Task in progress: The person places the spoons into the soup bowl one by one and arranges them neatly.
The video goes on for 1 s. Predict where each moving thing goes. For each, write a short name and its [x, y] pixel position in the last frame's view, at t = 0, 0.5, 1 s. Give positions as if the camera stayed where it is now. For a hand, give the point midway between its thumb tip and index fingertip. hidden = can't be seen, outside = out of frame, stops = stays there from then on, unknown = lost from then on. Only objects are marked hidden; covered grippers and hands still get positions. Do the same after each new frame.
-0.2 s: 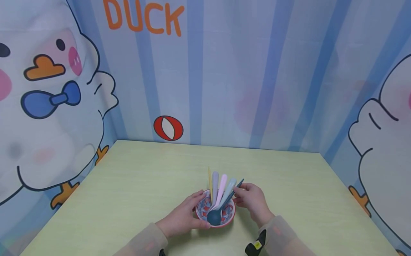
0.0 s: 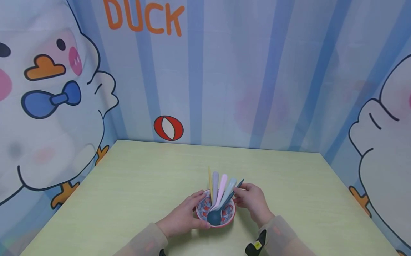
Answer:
right hand: [232, 183] [238, 181] [246, 181]

